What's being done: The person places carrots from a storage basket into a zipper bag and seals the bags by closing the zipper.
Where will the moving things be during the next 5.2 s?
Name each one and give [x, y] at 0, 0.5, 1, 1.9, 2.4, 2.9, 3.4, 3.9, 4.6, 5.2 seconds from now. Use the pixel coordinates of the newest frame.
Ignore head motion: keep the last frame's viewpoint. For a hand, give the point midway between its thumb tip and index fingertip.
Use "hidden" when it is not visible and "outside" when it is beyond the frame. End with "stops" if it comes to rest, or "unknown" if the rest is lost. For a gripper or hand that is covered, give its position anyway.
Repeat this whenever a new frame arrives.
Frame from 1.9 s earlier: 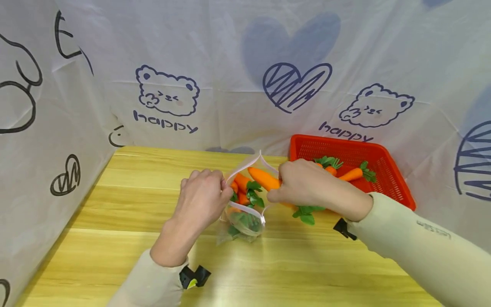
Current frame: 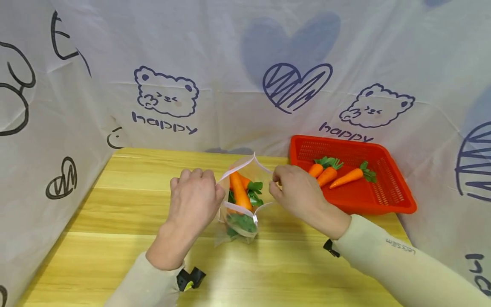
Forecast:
toy carrot with green leaves: [350, 177] [350, 177] [350, 177] [346, 179] [343, 184] [340, 190] [338, 195] [341, 180] [331, 166] [321, 164]
right hand: [272, 183] [279, 184] [302, 166] [345, 168] unknown

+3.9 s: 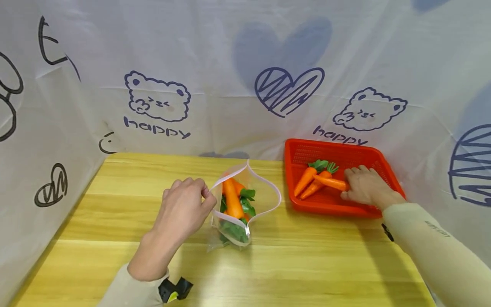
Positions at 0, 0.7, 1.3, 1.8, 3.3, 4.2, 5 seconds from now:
toy carrot with green leaves: [335, 183] [324, 170] [313, 168] [296, 178] [233, 190] [232, 194] [232, 194]
left hand: [207, 197] [208, 197] [208, 197] [208, 196] [219, 197] [207, 184] [205, 184]
right hand: [338, 186] [328, 177] [317, 180] [302, 190] [231, 199] [266, 185] [263, 184]

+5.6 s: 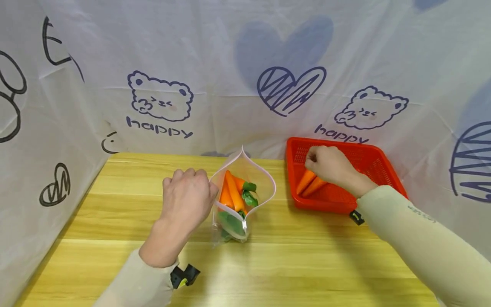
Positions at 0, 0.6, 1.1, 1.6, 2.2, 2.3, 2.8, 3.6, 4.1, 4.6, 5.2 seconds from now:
toy carrot with green leaves: [315, 185] [318, 183] [329, 190] [333, 191] [334, 185] [334, 181] [333, 173] [324, 173] [318, 175] [297, 184] [284, 182]
right hand: [303, 164] [318, 173] [331, 181] [338, 190] [337, 186] [336, 183] [338, 178] [332, 179] [327, 181] [307, 190] [295, 191]

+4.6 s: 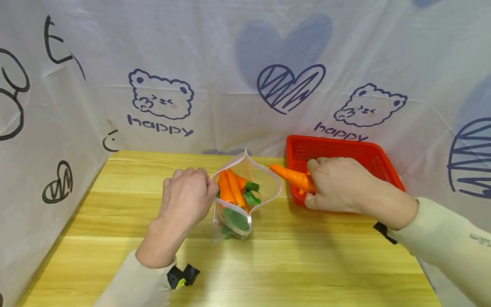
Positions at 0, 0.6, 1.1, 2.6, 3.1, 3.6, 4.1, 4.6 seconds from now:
toy carrot with green leaves: [298, 179] [287, 176] [251, 185] [241, 177] stops
toy carrot with green leaves: [302, 190] [302, 190] [302, 190] [302, 190] [302, 190] [302, 190] [302, 190] [306, 177]
left hand: [206, 188] [203, 188] [211, 188] [204, 188] [211, 177] [203, 182] stops
right hand: [307, 187] [295, 188] [257, 191] [274, 190] [256, 175] [263, 175] [296, 160] [306, 168]

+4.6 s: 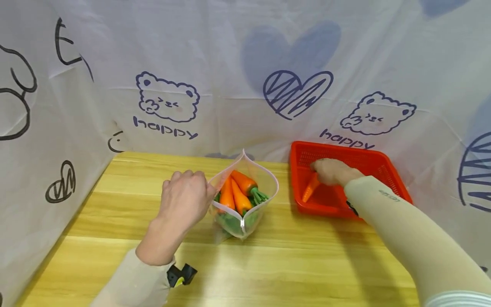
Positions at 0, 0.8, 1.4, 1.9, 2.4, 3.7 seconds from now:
toy carrot with green leaves: [311, 187] [320, 190] [335, 192] [336, 191] [340, 178] [326, 171]
right hand: [310, 174] [326, 187] [341, 193] [341, 193] [341, 182] [332, 178]

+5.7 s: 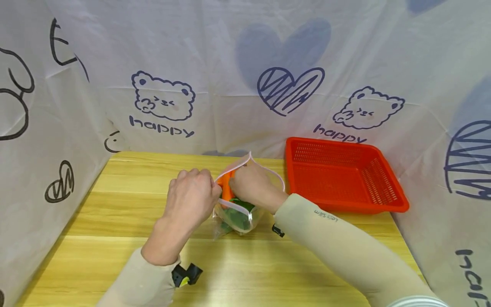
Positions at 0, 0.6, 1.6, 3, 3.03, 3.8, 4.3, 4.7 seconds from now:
clear zipper bag: [242, 198] [239, 198] [226, 208] [233, 207] [235, 206] [235, 200] [232, 200] [229, 202]
left hand: [209, 189] [205, 188] [218, 192] [212, 161] [211, 162] [197, 171] [192, 176] [188, 177]
right hand: [236, 184] [275, 188] [239, 195] [267, 197] [269, 196] [265, 195] [269, 192] [265, 196]

